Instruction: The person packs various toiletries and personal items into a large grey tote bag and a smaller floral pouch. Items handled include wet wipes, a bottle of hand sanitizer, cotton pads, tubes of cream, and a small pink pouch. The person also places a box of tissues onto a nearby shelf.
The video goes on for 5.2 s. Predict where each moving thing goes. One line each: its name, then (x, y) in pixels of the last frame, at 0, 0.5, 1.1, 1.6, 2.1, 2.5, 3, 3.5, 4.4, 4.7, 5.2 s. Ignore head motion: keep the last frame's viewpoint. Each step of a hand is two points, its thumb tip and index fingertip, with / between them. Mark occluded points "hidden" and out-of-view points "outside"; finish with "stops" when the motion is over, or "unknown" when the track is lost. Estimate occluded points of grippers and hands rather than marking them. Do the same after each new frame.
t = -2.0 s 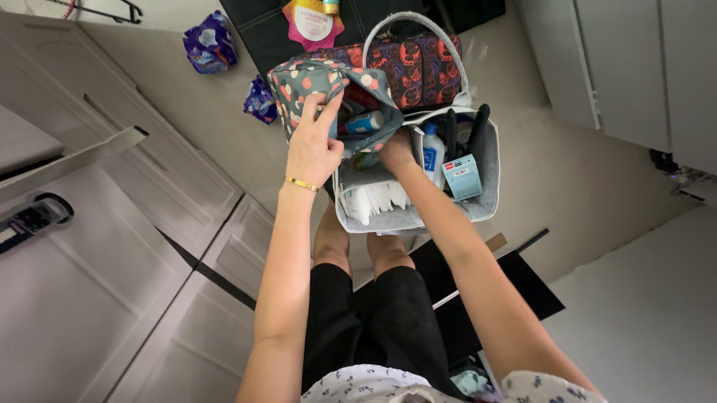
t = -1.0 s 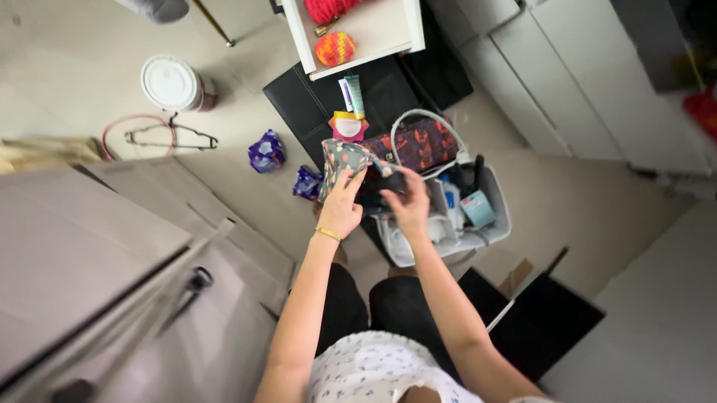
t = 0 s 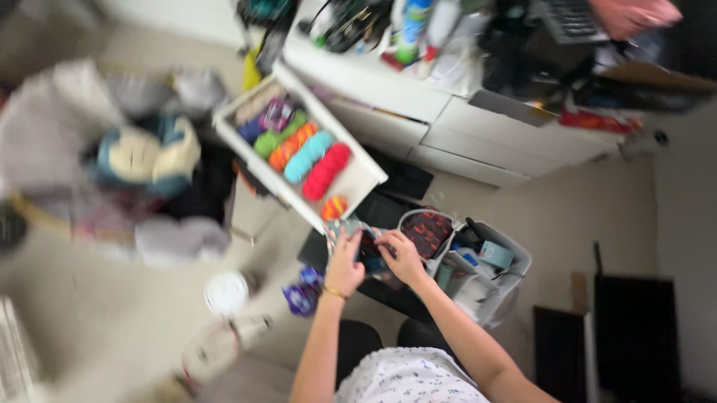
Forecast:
grey floral dotted pouch: (356, 243) (371, 235) (430, 252) (449, 252) (447, 242) (424, 227) (402, 211) (450, 243) (440, 243) (440, 246) (437, 241)
teal tube with gold cap: (445, 274) (445, 274) (445, 274) (434, 277) (452, 299) (428, 269) (401, 230) (428, 226) stops
bunch of pink and red cosmetics: hidden hidden hidden hidden (476, 262) (476, 262) (476, 262) (466, 262) (472, 279) (475, 275) (480, 267)
left hand: (356, 264)/(359, 231) (363, 252)/(385, 226) (409, 256)/(432, 244) (431, 253)/(454, 240) (429, 247)/(453, 233) (393, 228)/(416, 214) (376, 217)/(395, 199) (424, 244)/(445, 230) (419, 249)/(440, 233) stops
right hand: (381, 247)/(378, 242) (397, 248)/(400, 241) (442, 279)/(448, 277) (450, 271)/(461, 273) (478, 291)/(498, 305) (449, 264)/(461, 267) (411, 237)/(420, 228) (452, 257)/(472, 263) (459, 281)/(460, 280) (458, 278)/(458, 276) (457, 267)/(453, 261)

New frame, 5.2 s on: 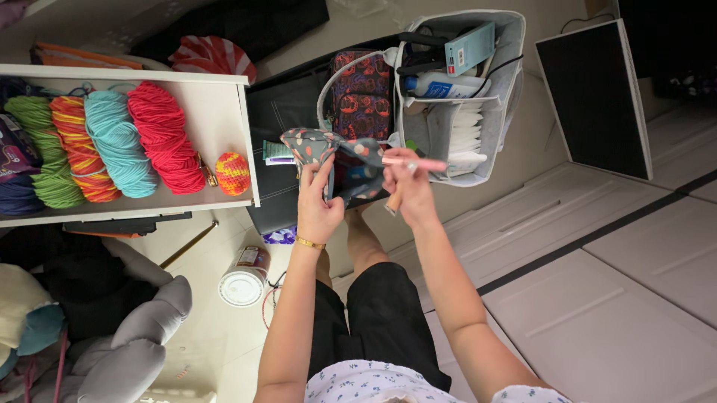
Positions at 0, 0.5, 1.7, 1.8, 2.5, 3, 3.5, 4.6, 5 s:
grey floral dotted pouch: (338, 165) (345, 160) (361, 160) (362, 161) (358, 157) (351, 153) (344, 154) (345, 162) (346, 164)
bunch of pink and red cosmetics: (408, 167) (377, 170) hidden hidden hidden hidden hidden hidden hidden
small lime green item: (412, 146) (412, 146) (412, 146) (412, 146) (420, 138) (399, 170) (379, 167) (361, 161) (355, 160)
right hand: (394, 166)/(386, 158) (362, 179)/(363, 176) (423, 123)/(429, 115) (424, 119)/(430, 114) (419, 149)/(420, 143) (373, 183)/(383, 177) (375, 191)/(358, 167) (351, 189)/(341, 173) (436, 136)/(438, 130)

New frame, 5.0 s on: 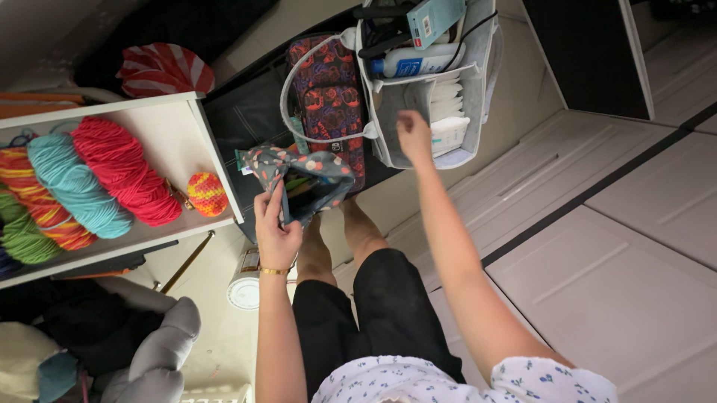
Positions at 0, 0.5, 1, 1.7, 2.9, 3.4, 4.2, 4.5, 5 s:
grey floral dotted pouch: (300, 179) (307, 171) (305, 168) (279, 190) (270, 200) (286, 181) (287, 163) (313, 95) (362, 84)
round beige makeup puff: hidden hidden (385, 107) (392, 120) hidden (302, 191) hidden hidden hidden
light blue box: (436, 19) (436, 19) (436, 19) (436, 19) (425, 25) (412, 46) (416, 51) outside outside
left hand: (289, 224)/(281, 181) (291, 220)/(287, 177) (290, 217)/(284, 174) (289, 225)/(279, 184) (287, 225)/(269, 186) (301, 218)/(261, 194) (352, 152)/(322, 123) (389, 76)/(362, 56) outside
right hand: (400, 122)/(402, 116) (381, 117)/(394, 85) (386, 108)/(393, 90) (395, 128)/(394, 128) (416, 70)/(405, 37) (403, 64)/(387, 52) (430, 12)/(423, 4) outside outside

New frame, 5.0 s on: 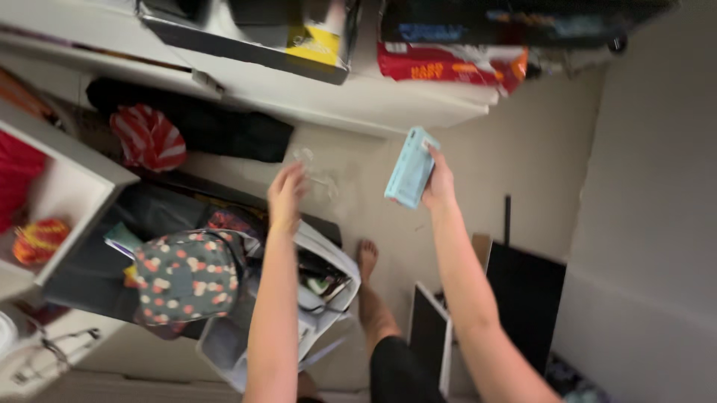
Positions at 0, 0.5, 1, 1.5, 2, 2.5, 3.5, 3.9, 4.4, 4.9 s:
grey floral dotted pouch: (188, 276) (188, 276) (188, 276) (188, 276) (188, 276) (188, 276) (158, 230) (177, 225) (180, 222) (153, 235)
light blue box: (412, 168) (422, 183) (411, 137) (388, 118) hidden hidden hidden hidden hidden hidden
white dresser drawer: (347, 95) (346, 108) (296, 121) (283, 100) (314, 92) (215, 5) stops
white bottle with blue cap: (227, 277) (227, 277) (227, 277) (227, 277) (227, 277) (227, 277) (269, 247) (272, 257) (279, 287) (280, 276)
left hand: (294, 177)/(298, 168) (289, 108)/(319, 99) (287, 141)/(311, 131) (385, 146)/(297, 129) (388, 132)/(320, 95) (320, 208)/(305, 182) (236, 251)/(197, 236) (247, 250)/(222, 234) (225, 249)/(217, 241) (234, 258)/(208, 241)
right hand: (434, 146)/(421, 146) (443, 160)/(432, 157) (418, 144)/(427, 122) (370, 145)/(371, 134) (385, 133)/(390, 129) (363, 171)/(365, 174) (302, 248)/(302, 234) (300, 271)/(297, 249) (302, 301)/(294, 279) (297, 276)/(292, 256)

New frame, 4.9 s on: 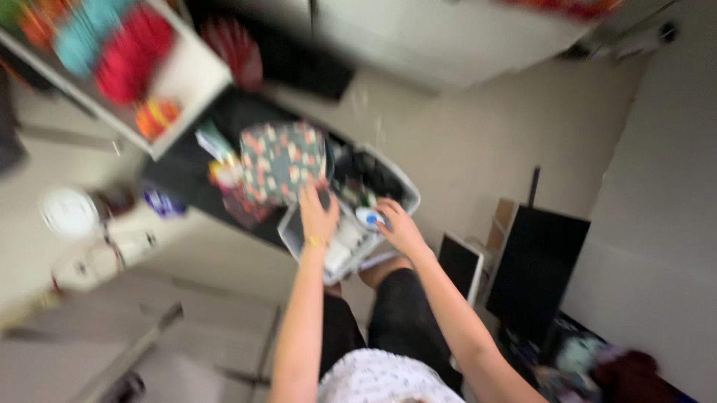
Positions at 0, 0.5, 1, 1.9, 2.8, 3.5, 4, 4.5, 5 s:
grey floral dotted pouch: (283, 161) (275, 150) stops
white bottle with blue cap: (371, 218) (361, 203) (361, 203) (361, 203) (361, 203) hidden hidden hidden hidden
pink zip pouch: hidden outside outside (316, 57) (137, 163) (130, 187) (184, 175) (188, 183) (189, 177)
pair of green and white tubes: (215, 143) (215, 143) (215, 143) (215, 143) (215, 143) (215, 143) (215, 143) (220, 121) (178, 163)
left hand: (333, 196)/(314, 176) (412, 130)/(401, 101) (427, 134)/(421, 105) (357, 179)/(317, 99) (23, 167)/(85, 135) (56, 227)/(75, 208) (151, 211)/(147, 209) (162, 222)/(166, 218) (167, 216)/(169, 212)
right hand: (378, 222)/(376, 204) outside outside (326, 193)/(325, 179) (230, 165)/(246, 151) (209, 188)/(216, 171) (253, 132)/(257, 125) (247, 143)/(260, 133) (196, 182)/(208, 156)

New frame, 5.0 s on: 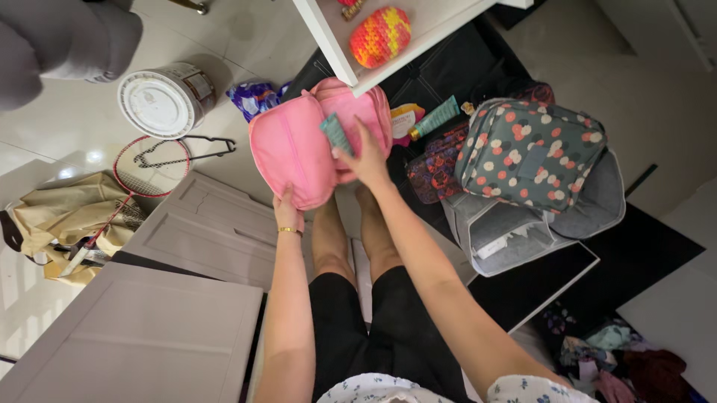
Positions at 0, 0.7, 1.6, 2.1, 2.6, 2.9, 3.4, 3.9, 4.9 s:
teal tube with gold cap: (435, 118) (435, 118) (435, 118) (435, 108) (415, 106) (348, 117) hidden hidden hidden
pink zip pouch: (322, 141) (323, 145) (319, 137) (321, 136) (327, 141) (342, 129) (356, 136) (374, 140) (332, 133)
pink and yellow sachet: (404, 121) (406, 120) (310, 116) (230, 117) stops
left hand: (288, 184)/(286, 175) (287, 183)/(285, 175) (290, 176)/(291, 168) (283, 177)/(287, 170) (294, 183)/(294, 171) (329, 182)/(322, 162) (339, 163)/(330, 162) (361, 170)/(351, 173) (335, 171)/(342, 174)
right hand: (338, 154)/(357, 120) (409, 123)/(418, 115) (331, 126)/(337, 114) (401, 109)/(430, 89) (395, 117)/(423, 96) (353, 139)/(369, 114) (344, 189)/(342, 185) (364, 170)/(359, 172) (373, 178)/(377, 183)

